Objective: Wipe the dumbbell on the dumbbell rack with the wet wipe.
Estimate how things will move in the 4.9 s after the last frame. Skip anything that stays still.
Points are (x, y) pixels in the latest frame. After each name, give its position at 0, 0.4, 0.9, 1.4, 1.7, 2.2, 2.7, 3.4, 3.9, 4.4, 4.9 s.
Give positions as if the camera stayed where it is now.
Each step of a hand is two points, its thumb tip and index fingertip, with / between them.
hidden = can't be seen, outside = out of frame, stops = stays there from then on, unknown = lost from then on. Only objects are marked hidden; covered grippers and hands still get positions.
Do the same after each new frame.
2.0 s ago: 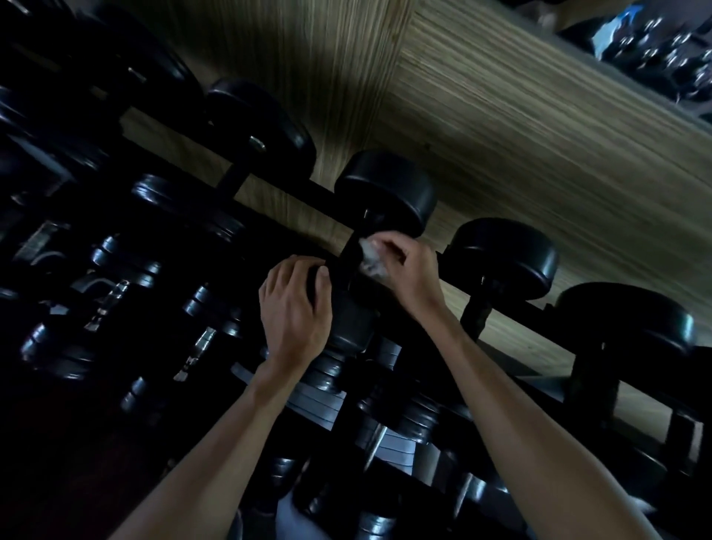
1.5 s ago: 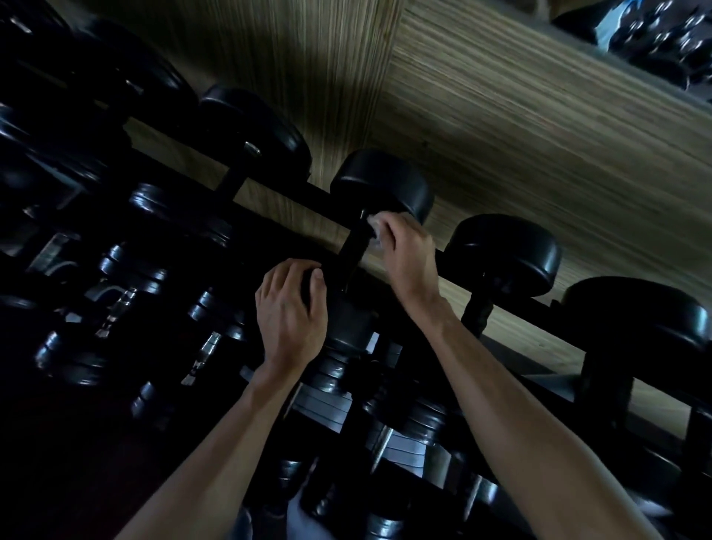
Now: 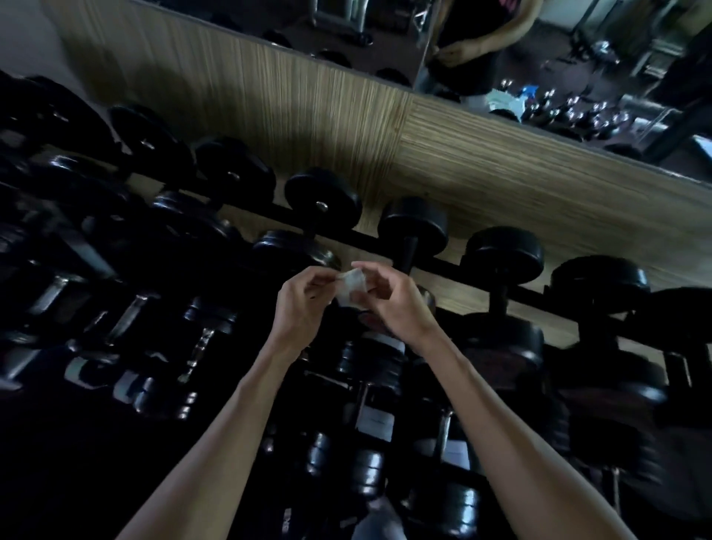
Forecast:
small white wet wipe: (352, 288) (236, 312) (241, 284) (323, 213) (326, 208) (328, 217) (326, 220) (321, 229) (319, 233) (316, 247) (315, 242)
left hand: (337, 287)/(341, 281) (220, 307)/(223, 300) (229, 276)/(234, 273) (277, 211)/(282, 213) (282, 208)/(290, 214) (285, 211)/(294, 219) stops
right hand: (348, 297)/(351, 266) (229, 325)/(242, 300) (238, 282)/(244, 268) (327, 212)/(325, 208) (329, 204)/(327, 204) (330, 218)/(328, 216) (325, 221)/(324, 217) (317, 229)/(313, 236) (318, 230)/(314, 240) (315, 245)/(314, 254) (318, 242)/(313, 245)

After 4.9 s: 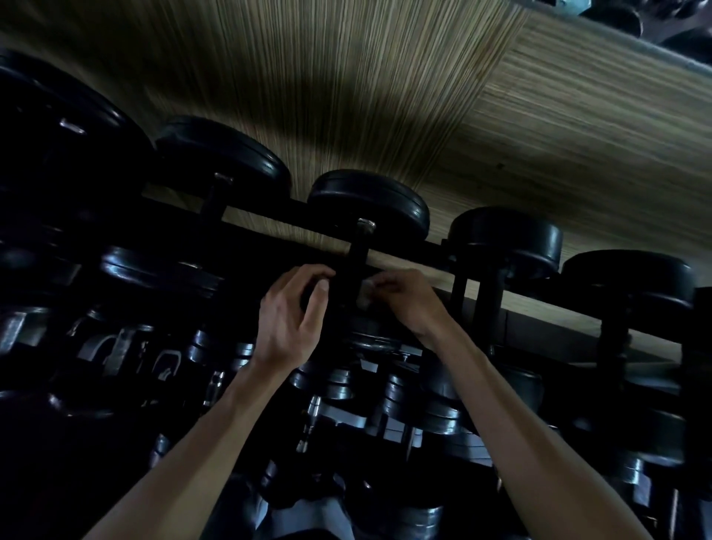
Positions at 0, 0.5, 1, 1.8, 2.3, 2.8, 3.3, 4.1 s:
small white wet wipe: (365, 293) (358, 290) (353, 292) (364, 241) (369, 242) (361, 262) (349, 284) (340, 254)
left hand: (321, 277)/(329, 272) (320, 277)/(329, 272) (317, 278)/(326, 270) (316, 279)/(323, 273) (313, 279)/(323, 274) (311, 282)/(321, 276) (246, 261)/(251, 251) (188, 237)/(195, 242)
right hand: (368, 291)/(362, 300) (362, 294)/(358, 290) (358, 293)/(351, 286) (367, 237)/(361, 227) (376, 239)/(366, 227) (362, 255)/(353, 248) (347, 275)/(339, 274) (354, 250)/(342, 257)

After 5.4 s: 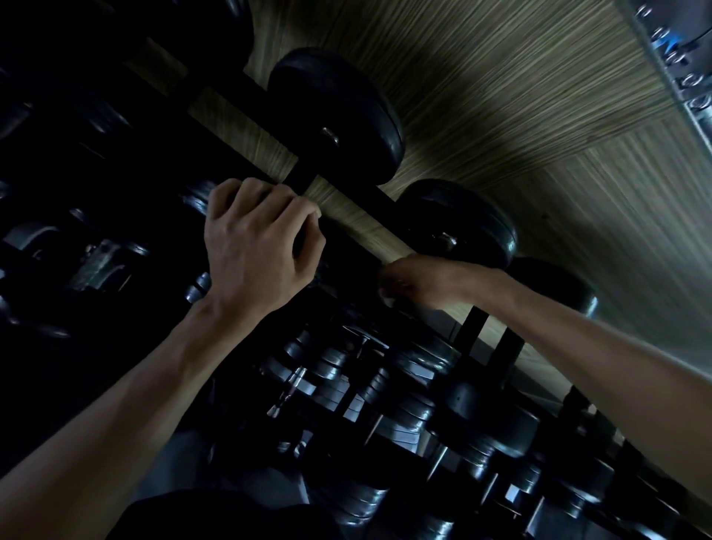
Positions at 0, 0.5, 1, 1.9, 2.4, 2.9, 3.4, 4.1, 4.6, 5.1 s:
small white wet wipe: (386, 294) (393, 291) (391, 288) (397, 275) (386, 264) (342, 216) (331, 169) (325, 187) (324, 182) (334, 157)
left hand: (310, 206)/(307, 209) (310, 205)/(308, 211) (311, 206)/(308, 211) (309, 205)/(306, 209) (315, 215)/(311, 212) (290, 186)/(288, 180) (279, 183)/(289, 177) (282, 179)/(287, 177) (280, 178)/(286, 179) (276, 178)/(283, 178)
right hand: (388, 290)/(388, 298) (399, 290)/(398, 298) (396, 287)/(401, 296) (405, 280)/(404, 284) (394, 246)/(385, 250) (362, 213)/(352, 208) (329, 155)/(324, 172) (339, 178)/(320, 183) (327, 173)/(312, 183) (350, 145)/(331, 160)

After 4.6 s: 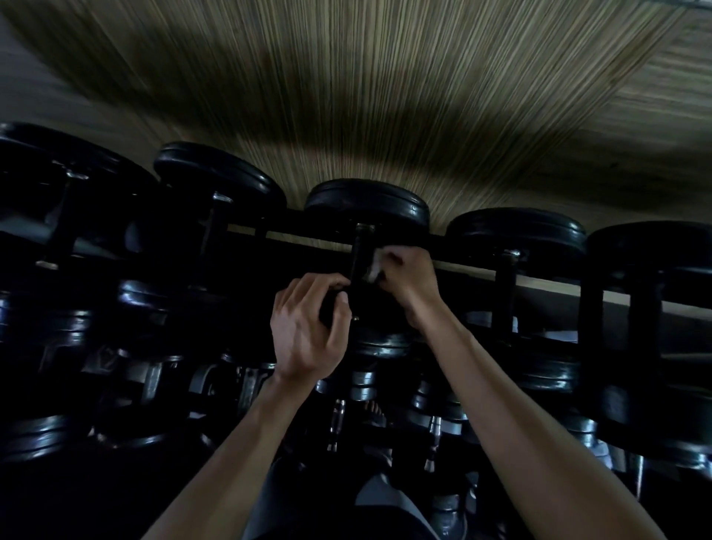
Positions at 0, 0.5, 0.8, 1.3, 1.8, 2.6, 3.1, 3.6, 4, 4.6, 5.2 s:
small white wet wipe: (375, 265) (373, 249) (358, 280) (363, 288) (362, 291) (356, 254) (357, 250) (358, 252) (349, 263) (323, 252) (324, 257)
left hand: (341, 292)/(346, 284) (338, 293)/(343, 285) (338, 292)/(343, 284) (337, 291)/(343, 285) (336, 293)/(342, 287) (331, 292)/(340, 290) (319, 297)/(334, 299) (319, 298)/(332, 303) (246, 288)/(249, 282) (219, 277)/(224, 276) (219, 276)/(226, 277)
right hand: (375, 256)/(366, 272) (380, 233)/(371, 253) (360, 273)/(356, 266) (363, 278)/(355, 272) (361, 284)/(354, 279) (354, 253)/(350, 253) (359, 249)/(354, 245) (357, 247)/(352, 244) (339, 254)/(339, 250) (323, 251)/(321, 254) (324, 258)/(330, 260)

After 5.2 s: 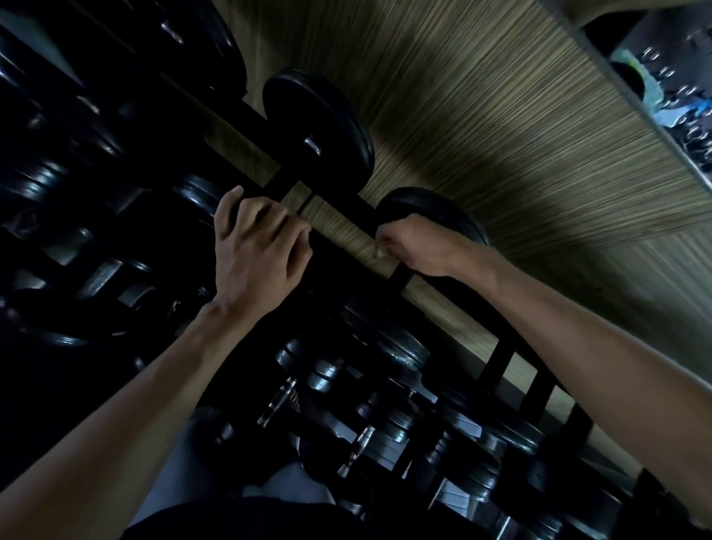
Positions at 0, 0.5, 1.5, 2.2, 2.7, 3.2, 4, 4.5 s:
small white wet wipe: (382, 252) (383, 262) (385, 270) (365, 290) (364, 287) (322, 224) (282, 210) (285, 208)
left hand: (297, 223)/(295, 225) (298, 222)/(294, 225) (298, 222)/(295, 224) (299, 222)/(295, 223) (299, 229)/(296, 228) (259, 182)/(259, 177) (250, 168)/(256, 179) (249, 173)/(256, 180)
right hand: (382, 253)/(384, 256) (389, 259)/(389, 262) (389, 261)/(401, 266) (360, 292)/(370, 293) (357, 281)/(359, 289) (338, 209)/(321, 213) (281, 196)/(277, 203) (291, 194)/(284, 204)

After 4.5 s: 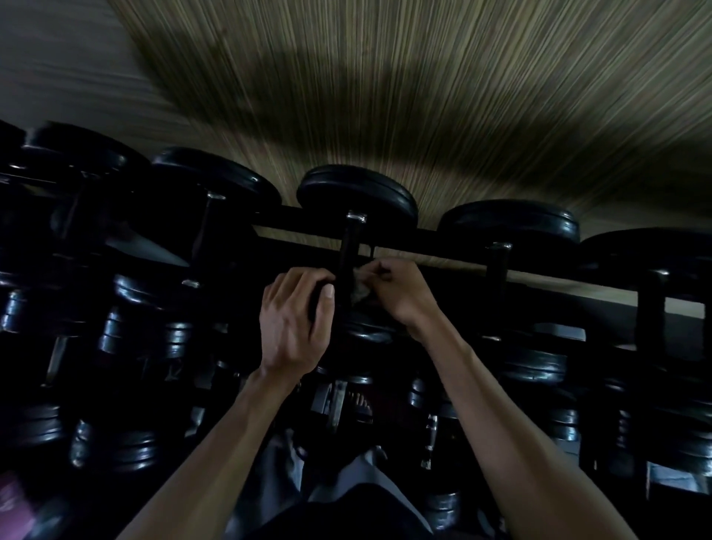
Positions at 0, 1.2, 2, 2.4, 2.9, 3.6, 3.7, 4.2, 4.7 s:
small white wet wipe: (360, 284) (360, 258) (360, 248) (346, 288) (349, 273) (344, 288) (341, 291) (344, 297) (344, 283)
left hand: (325, 282)/(329, 279) (324, 283)/(327, 282) (324, 284)/(328, 285) (324, 285)/(325, 282) (313, 290)/(316, 284) (314, 291)/(317, 287) (314, 291)/(316, 289) (310, 295)/(316, 290) (280, 295)/(303, 295)
right hand: (359, 270)/(358, 281) (362, 246)/(359, 254) (363, 234)/(360, 240) (348, 290)/(341, 291) (349, 271)/(345, 277) (341, 280)/(338, 279) (340, 291)/(336, 290) (337, 295)/(333, 298) (330, 273)/(333, 277)

